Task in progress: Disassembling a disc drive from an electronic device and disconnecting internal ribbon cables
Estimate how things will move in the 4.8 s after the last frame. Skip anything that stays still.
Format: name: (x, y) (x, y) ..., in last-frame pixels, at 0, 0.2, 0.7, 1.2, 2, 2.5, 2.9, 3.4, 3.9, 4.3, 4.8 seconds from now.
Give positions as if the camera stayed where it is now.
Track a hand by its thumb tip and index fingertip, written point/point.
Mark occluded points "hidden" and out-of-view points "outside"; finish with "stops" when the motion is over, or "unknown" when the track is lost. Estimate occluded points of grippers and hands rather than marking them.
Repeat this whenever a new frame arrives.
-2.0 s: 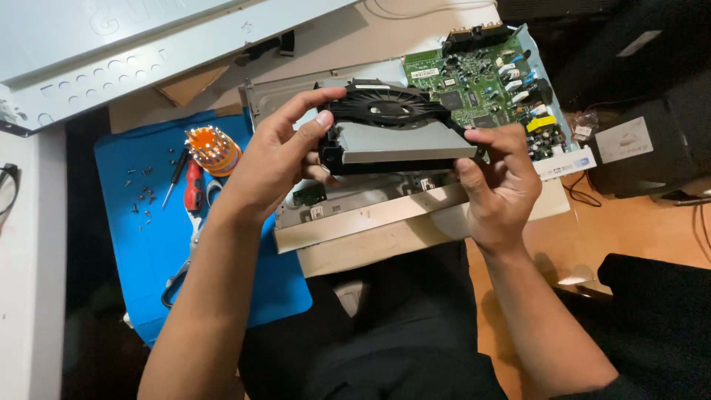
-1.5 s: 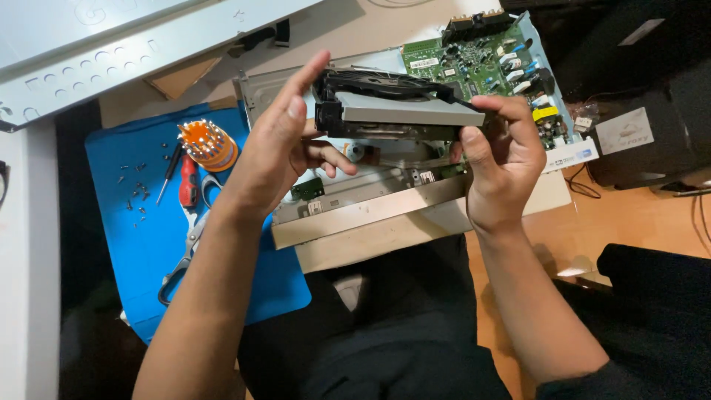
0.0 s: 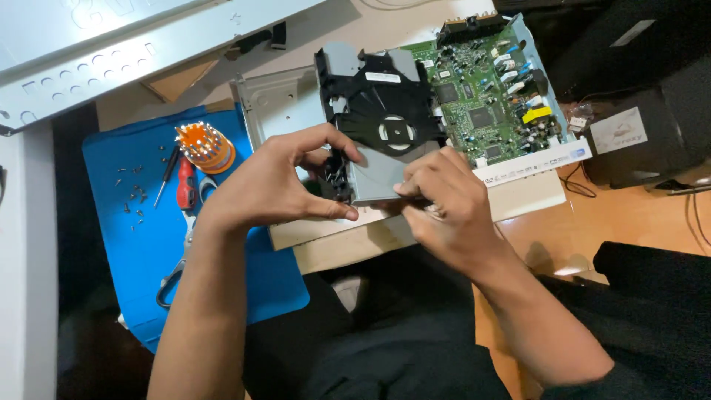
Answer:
black and gray disc drive: (380, 124) (380, 126) (383, 128) (373, 140) (375, 146) (383, 148) (380, 155) (382, 115) (372, 95) stops
thin black screwdriver: (169, 173) (169, 173) (169, 173) (169, 173) (169, 173) (152, 170) (275, 128) (295, 108) (297, 106) (296, 108) (288, 107)
left hand: (359, 214)/(359, 165) (359, 215)/(358, 169) (343, 217)/(339, 148) (289, 109)/(304, 106) (148, 180)/(165, 172) (154, 199)/(139, 162) (286, 137)/(279, 151) (333, 137)/(299, 127) (331, 156)/(299, 130) (322, 158)/(304, 132) (309, 166)/(289, 133)
right hand: (407, 190)/(413, 198) (410, 196)/(408, 191) (407, 201)/(395, 188) (401, 202)/(392, 205) (412, 202)/(415, 208) (455, 94)/(445, 86) (365, 81)/(369, 80) (393, 32)/(399, 46) (396, 25)/outside (408, 18)/outside (421, 15)/outside

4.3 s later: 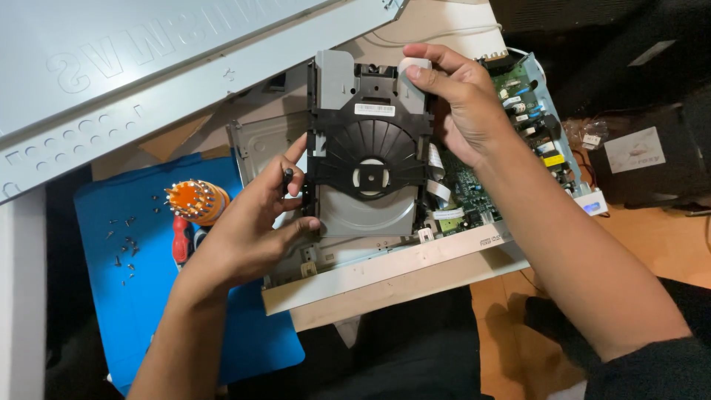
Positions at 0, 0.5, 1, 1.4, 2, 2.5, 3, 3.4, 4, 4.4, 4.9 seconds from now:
black and gray disc drive: (370, 148) (370, 147) (367, 152) (373, 153) (373, 157) (365, 154) (358, 155) (364, 154) (378, 156) (409, 144) (421, 141)
thin black screwdriver: (286, 181) (277, 181) (275, 184) (266, 184) (270, 185) (266, 180) (269, 176) (242, 179) (288, 211) (374, 214) (376, 195)
left hand: (315, 221)/(295, 200) (301, 229)/(279, 203) (309, 237)/(285, 204) (318, 245)/(278, 204) (299, 212)/(280, 204) (314, 215)/(275, 200) (295, 204)/(281, 195) (311, 218)/(256, 202) (352, 277)/(308, 236) (409, 255)/(376, 233) (412, 246)/(403, 189)
right hand: (408, 75)/(408, 52) (422, 73)/(417, 51) (416, 70)/(417, 50) (418, 67)/(418, 54) (418, 70)/(424, 47) (434, 53)/(425, 48) (415, 77)/(407, 57) (408, 80)/(397, 57) (398, 89)/(388, 76) (423, 54)/(374, 59) (439, 38)/(393, 61)

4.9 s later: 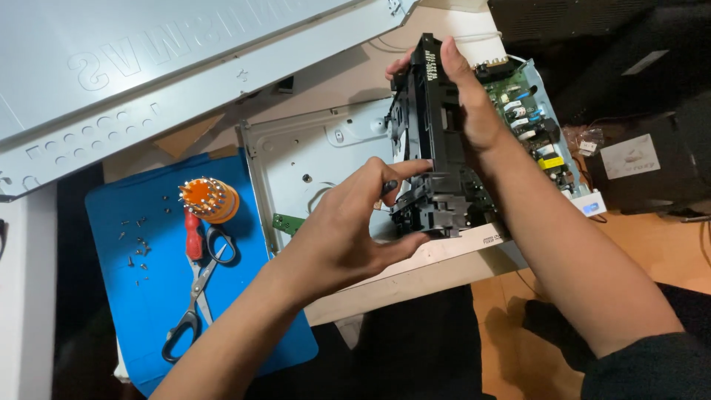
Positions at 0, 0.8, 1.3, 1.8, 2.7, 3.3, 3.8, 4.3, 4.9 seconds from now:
black and gray disc drive: (430, 139) (471, 138) (472, 147) (464, 138) (529, 140) (531, 140) (504, 145) (528, 141) (527, 144)
thin black screwdriver: (389, 188) (442, 176) (398, 181) (399, 188) (414, 196) (443, 205) (424, 198) (428, 204) (420, 205)
left hand: (422, 239)/(413, 184) (483, 225)/(461, 166) (415, 216)/(398, 208) (416, 241)/(399, 214) (443, 223)/(417, 222) (467, 241)/(439, 227) (476, 242)/(426, 216) (473, 243)/(427, 223) (454, 221)/(432, 213)
right hand: (449, 40)/(403, 63) (502, 21)/(471, 48) (513, 34)/(490, 53) (503, 37)/(476, 34) (608, 20)/(577, 29) (626, 16)/(576, 38) (531, 60)/(498, 46) (585, 72)/(545, 39) (585, 84)/(551, 49)

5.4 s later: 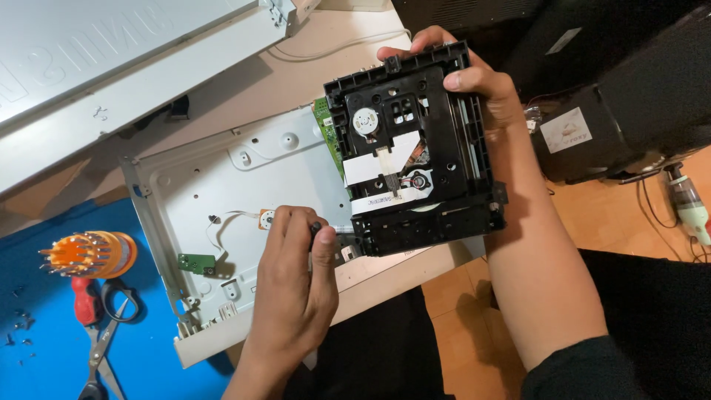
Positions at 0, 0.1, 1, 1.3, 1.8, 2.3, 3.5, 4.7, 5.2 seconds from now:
black and gray disc drive: (414, 151) (412, 151) (405, 157) (406, 158) (407, 158) (405, 157) (412, 165) stops
thin black screwdriver: (317, 230) (310, 226) (319, 229) (323, 229) (328, 233) (269, 178) hidden hidden hidden
left hand: (325, 231)/(327, 240) (318, 228)/(324, 243) (324, 231)/(330, 213) (332, 232)/(340, 217) (339, 235)/(347, 220) (313, 163)/(299, 139) (339, 137)/(332, 116) (373, 174)/(382, 154) (375, 171)/(385, 155)
right hand: (450, 82)/(417, 51) (448, 85)/(414, 51) (433, 91)/(419, 59) (434, 91)/(420, 61) (436, 88)/(419, 59) (429, 87)/(415, 52) (436, 67)/(423, 61) (456, 36)/(420, 54) (454, 37)/(418, 55)

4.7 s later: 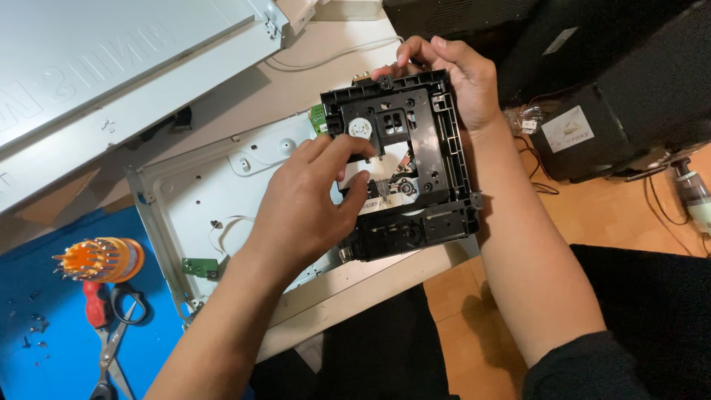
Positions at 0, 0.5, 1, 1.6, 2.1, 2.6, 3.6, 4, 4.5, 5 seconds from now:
thin black screwdriver: hidden hidden hidden hidden hidden hidden (291, 123) (310, 119) (323, 133) (315, 125)
left hand: (363, 177)/(371, 157) (365, 174)/(374, 158) (362, 159)/(363, 160) (363, 160)/(358, 160) (364, 164)/(355, 151) (366, 157)/(358, 162) (305, 120)/(302, 112) (324, 124)/(323, 106) (331, 133)/(340, 134) (330, 130)/(327, 113)
right hand: (436, 44)/(404, 62) (434, 45)/(403, 63) (435, 43)/(403, 61) (430, 48)/(400, 66) (407, 71)/(400, 66) (405, 68)/(398, 67) (425, 48)/(403, 59) (423, 47)/(406, 58) (429, 48)/(406, 58) (431, 46)/(406, 56)

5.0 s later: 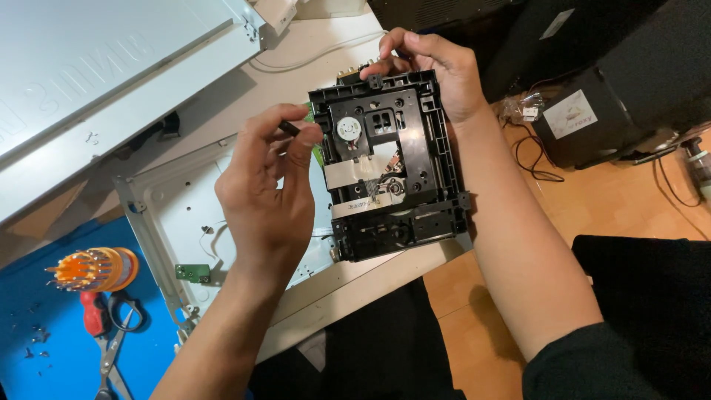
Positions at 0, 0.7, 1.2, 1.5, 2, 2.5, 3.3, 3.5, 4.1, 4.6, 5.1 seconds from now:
thin black screwdriver: (290, 129) (342, 159) (352, 147) (357, 148) (346, 153) (349, 151) (351, 150) (345, 151) (349, 155) (352, 146) (355, 165)
left hand: (306, 132)/(301, 115) (352, 162)/(353, 155) (352, 159)/(341, 164) (356, 157)/(344, 161) (354, 164)/(344, 163) (355, 157)/(347, 161) (354, 161)/(353, 166) (355, 157)/(353, 149) (358, 161)/(349, 151) (355, 155)/(346, 158) (363, 161)/(353, 171)

